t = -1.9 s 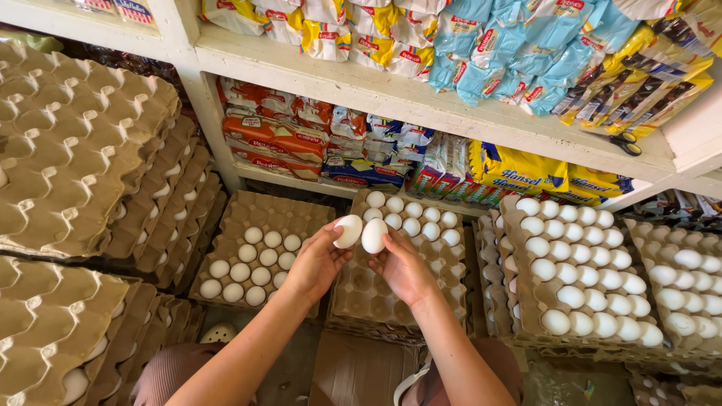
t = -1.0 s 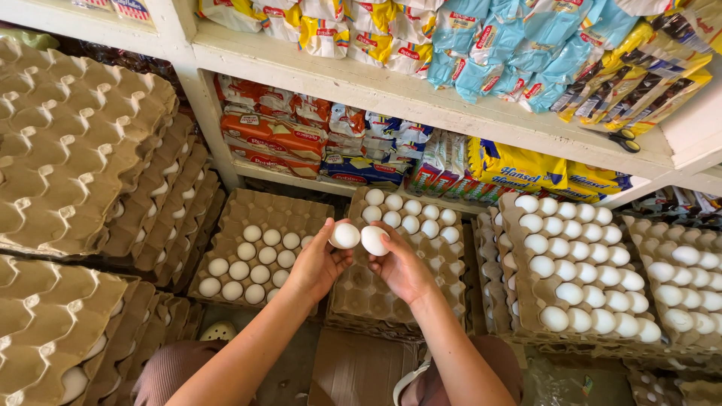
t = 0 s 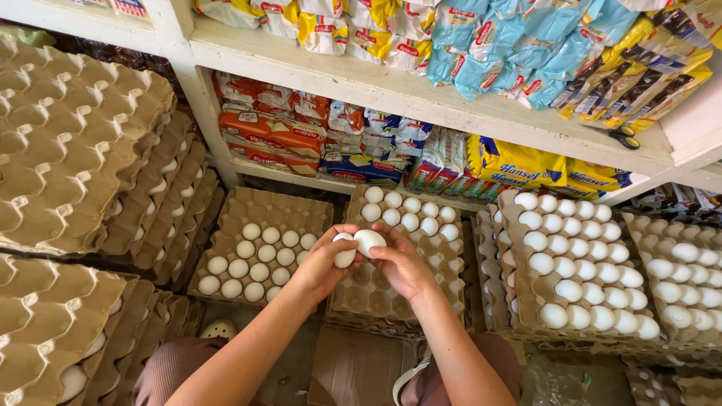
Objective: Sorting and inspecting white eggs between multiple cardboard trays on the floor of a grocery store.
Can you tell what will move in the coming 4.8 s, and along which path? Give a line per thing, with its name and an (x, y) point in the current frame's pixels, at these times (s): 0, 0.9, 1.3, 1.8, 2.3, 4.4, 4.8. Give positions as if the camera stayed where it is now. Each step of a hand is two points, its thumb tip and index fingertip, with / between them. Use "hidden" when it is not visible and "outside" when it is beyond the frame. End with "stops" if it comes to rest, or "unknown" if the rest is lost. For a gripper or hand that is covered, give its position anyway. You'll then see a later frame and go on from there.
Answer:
white egg: (344, 250) (339, 252) (314, 244) (211, 237) (239, 246) (225, 253) (225, 253)
white egg: (370, 242) (364, 237) (348, 233) (272, 218) (246, 231) (232, 234) (232, 234)
left hand: (352, 241)/(353, 229) (348, 230)/(348, 229) (323, 229)/(321, 222) (232, 238)/(223, 223) (249, 256)/(237, 242) unknown
right hand: (374, 251)/(374, 227) (355, 253)/(365, 225) (354, 239)/(355, 224) (272, 230)/(280, 208) (251, 241)/(246, 225) (437, 262)/(443, 248) (416, 266)/(418, 249)

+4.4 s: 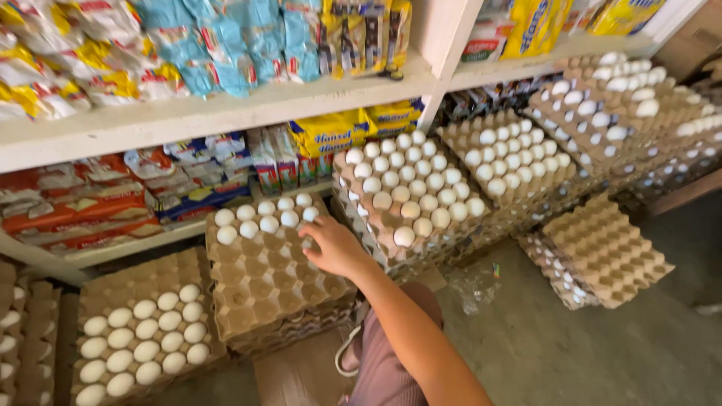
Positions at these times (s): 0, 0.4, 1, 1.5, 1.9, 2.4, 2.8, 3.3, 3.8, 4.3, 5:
white egg: (227, 235) (227, 235) (232, 254) (221, 235) (215, 235) (209, 245) (212, 247) (216, 243) (222, 259) (211, 263) (215, 263)
white egg: (248, 229) (248, 229) (250, 248) (260, 231) (257, 216) (255, 232) (249, 240) (251, 243) (252, 242) (258, 238) (251, 243)
right hand: (305, 251)/(304, 237) (292, 265)/(287, 249) (266, 255)/(251, 239) (261, 239)/(263, 223) (276, 212)/(260, 214) (266, 220)/(250, 218) (262, 230)/(249, 234) (261, 225)/(246, 234) (262, 230)/(254, 234) stops

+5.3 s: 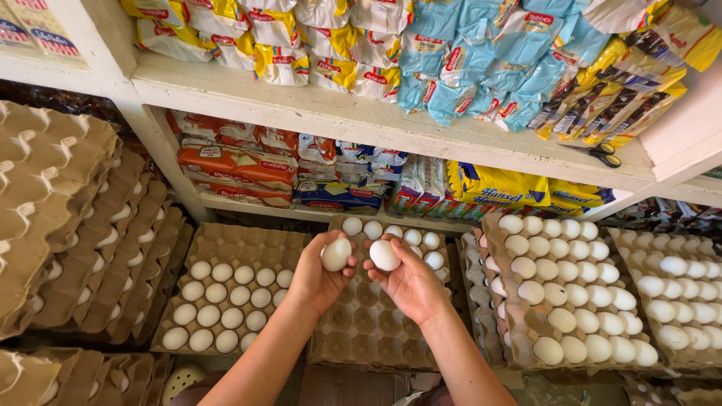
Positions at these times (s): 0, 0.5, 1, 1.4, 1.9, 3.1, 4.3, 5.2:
white egg: (336, 254) (344, 261) (346, 266) (358, 280) (359, 284) (358, 286) (346, 248) (277, 245)
white egg: (385, 255) (384, 257) (384, 256) (389, 259) (381, 257) (381, 258) (387, 254) (294, 241)
left hand: (332, 231)/(342, 237) (341, 239)/(351, 244) (346, 241)/(355, 245) (375, 277)/(376, 253) (378, 259)/(377, 264) (360, 242)/(363, 267) (333, 229)/(363, 246) (283, 250)/(271, 236)
right hand: (398, 241)/(385, 240) (367, 267)/(376, 246) (370, 269)/(372, 245) (396, 241)/(385, 244) (393, 241)/(374, 253) (395, 240)/(375, 266) (403, 241)/(379, 254) (293, 253)/(294, 232)

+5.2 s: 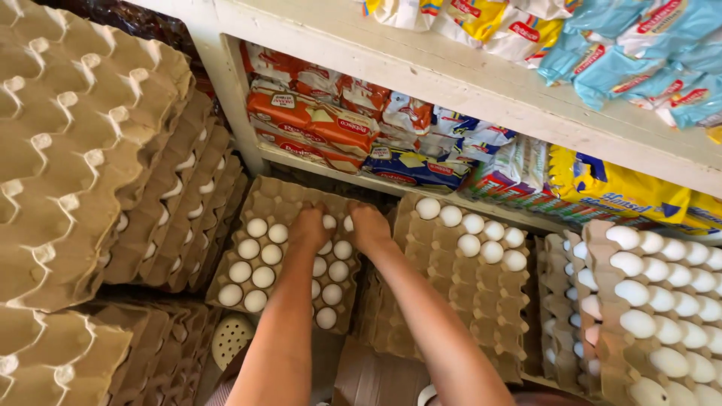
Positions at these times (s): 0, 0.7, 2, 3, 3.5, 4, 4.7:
white egg: (328, 222) hidden (317, 235) stops
white egg: (350, 223) (345, 235) (337, 238) stops
white egg: (428, 208) (428, 208) (447, 234) (414, 270) (427, 277) (444, 274) (438, 290)
white egg: (450, 215) (450, 215) (491, 259) (455, 294) (472, 291) stops
left hand: (333, 228)/(322, 210) (341, 220)/(326, 205) (439, 227)/(444, 227) (418, 263)/(420, 239) (424, 252)/(444, 270) (441, 260)/(459, 257) (447, 285)/(448, 267)
right hand: (346, 236)/(350, 211) (358, 240)/(352, 217) (495, 269)/(490, 249) (471, 283)/(461, 277) (493, 276)/(470, 273) (475, 289)/(478, 275) (483, 282)/(483, 271)

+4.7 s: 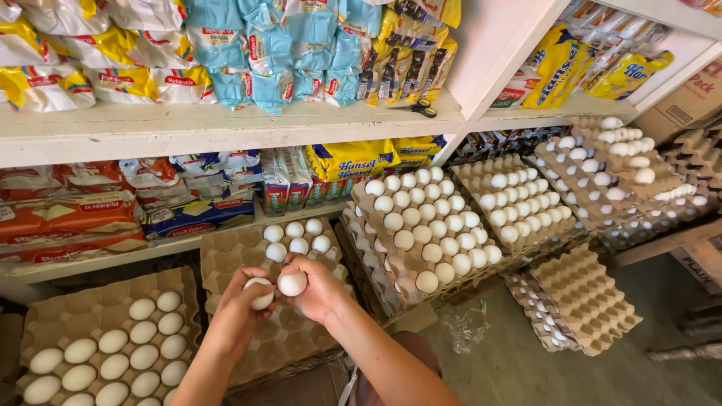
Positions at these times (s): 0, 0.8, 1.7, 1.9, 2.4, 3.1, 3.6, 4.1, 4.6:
white egg: (258, 293) (235, 290) (233, 297) (240, 285) (236, 298) (232, 299) (236, 296) (239, 301) (240, 293)
white egg: (292, 282) (287, 273) (284, 278) (284, 275) (286, 280) (276, 274) (282, 277) (279, 281) (275, 282)
left hand: (261, 285)/(260, 271) (251, 290)/(223, 272) (225, 273)/(238, 283) (235, 275)/(237, 267) (243, 284)/(242, 274) (224, 282)/(233, 278) (216, 275)/(249, 289) (233, 275)/(244, 286) (233, 274)/(237, 279)
right hand: (289, 267)/(289, 259) (292, 262)/(274, 252) (277, 274)/(279, 262) (269, 292)/(283, 262) (263, 291)/(281, 265) (288, 278)/(267, 256) (292, 257)/(276, 263) (291, 271)/(280, 263) (286, 287)/(278, 270)

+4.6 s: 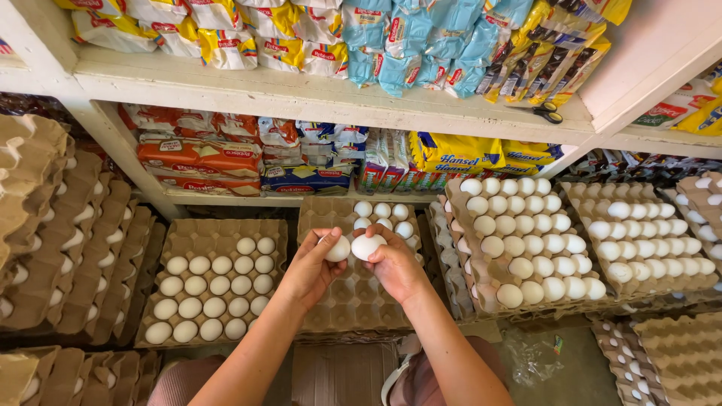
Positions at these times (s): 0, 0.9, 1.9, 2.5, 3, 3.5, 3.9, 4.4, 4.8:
white egg: (336, 248) (333, 265) (204, 244) (212, 246) (205, 248) stops
white egg: (368, 247) (362, 243) (229, 242) stops
white egg: (362, 224) (362, 224) (362, 224) (362, 224) (365, 227) (368, 229) (354, 213) (335, 230) (332, 229)
white egg: (384, 224) (384, 224) (384, 224) (384, 224) (385, 227) (387, 229) (385, 221) (375, 233) (368, 232)
left hand: (332, 230)/(333, 236) (337, 245)/(340, 236) (220, 251)/(208, 235) (222, 254)/(213, 244) (301, 210)/(297, 199) (364, 241)/(368, 221) (344, 209)/(350, 201) (318, 226)/(336, 224) (314, 223)/(333, 221)
right hand: (375, 255)/(372, 237) (372, 236)/(360, 229) (235, 253)/(233, 232) (239, 255)/(232, 241) (366, 237)/(360, 226) (388, 243)/(388, 222) (387, 225)/(386, 211) (390, 223)/(368, 217) (381, 220)/(364, 213)

